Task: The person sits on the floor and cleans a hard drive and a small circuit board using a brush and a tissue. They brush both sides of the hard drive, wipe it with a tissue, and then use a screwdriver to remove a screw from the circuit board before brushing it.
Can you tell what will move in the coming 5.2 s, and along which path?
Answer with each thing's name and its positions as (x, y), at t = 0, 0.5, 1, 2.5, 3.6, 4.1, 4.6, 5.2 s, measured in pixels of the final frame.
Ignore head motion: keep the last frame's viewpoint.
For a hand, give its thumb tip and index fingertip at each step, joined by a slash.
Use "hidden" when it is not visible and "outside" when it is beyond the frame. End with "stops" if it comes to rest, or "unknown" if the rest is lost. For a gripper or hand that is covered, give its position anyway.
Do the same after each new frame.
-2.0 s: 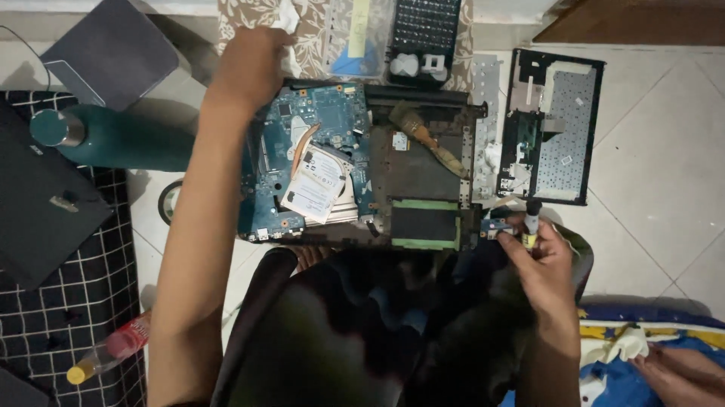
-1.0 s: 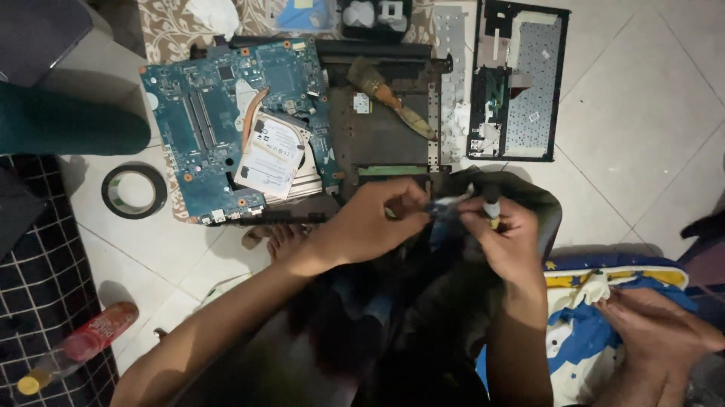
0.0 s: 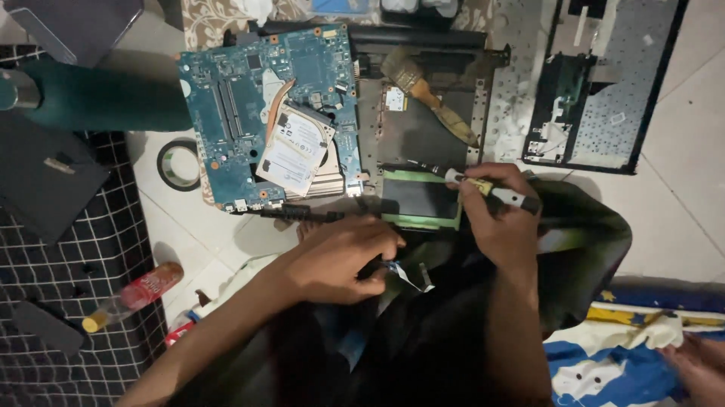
white and black precision screwdriver: (476, 184) (429, 195) (411, 191) (492, 152) (490, 201) (474, 217) (469, 212) (470, 201)
small blue circuit board with ribbon cable: (387, 266) (385, 263) (384, 260) (388, 263) (391, 207) (394, 216) stops
left hand: (381, 268)/(384, 259) (375, 267)/(382, 257) (374, 263)/(380, 255) (383, 269)/(381, 260) (389, 210)/(399, 193) (398, 229)/(402, 199) (395, 229)/(398, 211) (388, 220)/(395, 210)
right hand: (465, 182)/(468, 176) (416, 195)/(416, 180) (402, 197)/(398, 179) (480, 148)/(470, 130) (550, 193)/(510, 199) (521, 208)/(485, 213) (522, 203)/(487, 208) (442, 225)/(465, 195)

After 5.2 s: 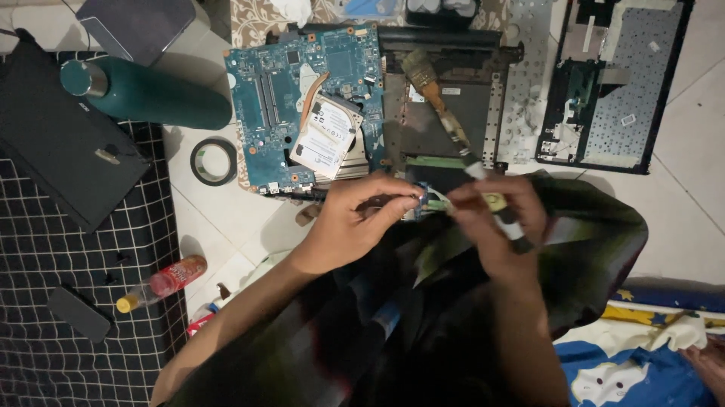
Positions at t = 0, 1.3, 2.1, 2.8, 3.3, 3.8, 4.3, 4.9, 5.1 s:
white and black precision screwdriver: (487, 190) (532, 199) (512, 221) (536, 202) (533, 206) (546, 200) (548, 217) (531, 171) (533, 166)
small blue circuit board with ribbon cable: (418, 199) (425, 189) (475, 238) (492, 187) (492, 187) (499, 205) (500, 229) (495, 184) (496, 185)
left hand: (412, 199)/(418, 189) (417, 207)/(418, 203) (463, 246)/(473, 246) (465, 245)/(462, 242) (468, 231)/(464, 219) (482, 256)/(482, 246) (472, 230)/(470, 225) (440, 183)/(433, 179) (453, 198)/(449, 190)
right hand: (460, 213)/(482, 185) (497, 207)/(521, 189) (484, 235)/(498, 214) (504, 196)/(529, 192) (505, 197)/(524, 200) (522, 196)/(541, 188) (524, 220)/(537, 204) (499, 180)/(518, 156) (499, 178)/(509, 154)

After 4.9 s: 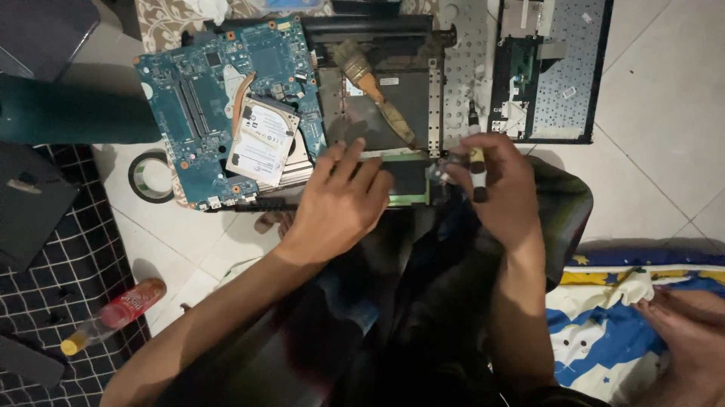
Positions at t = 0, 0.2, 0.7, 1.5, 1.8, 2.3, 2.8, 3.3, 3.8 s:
white and black precision screwdriver: (477, 156) (477, 151) (469, 153) (486, 165) (484, 169) (471, 174) (472, 191) (482, 186) (488, 192)
left hand: (387, 178)/(380, 175) (402, 191)/(397, 184) (421, 223)/(419, 214) (417, 232)/(415, 221) (415, 231)/(415, 220) (413, 227)/(416, 217) (411, 226)/(415, 218) (413, 226)/(416, 215) (417, 229)/(412, 223)
right hand: (448, 168)/(462, 142) (447, 166)/(454, 141) (473, 157)/(453, 136) (455, 173)/(470, 151) (452, 174)/(471, 154) (457, 180)/(465, 156) (443, 188)/(460, 172) (455, 185)/(471, 175) (461, 186)/(474, 183)

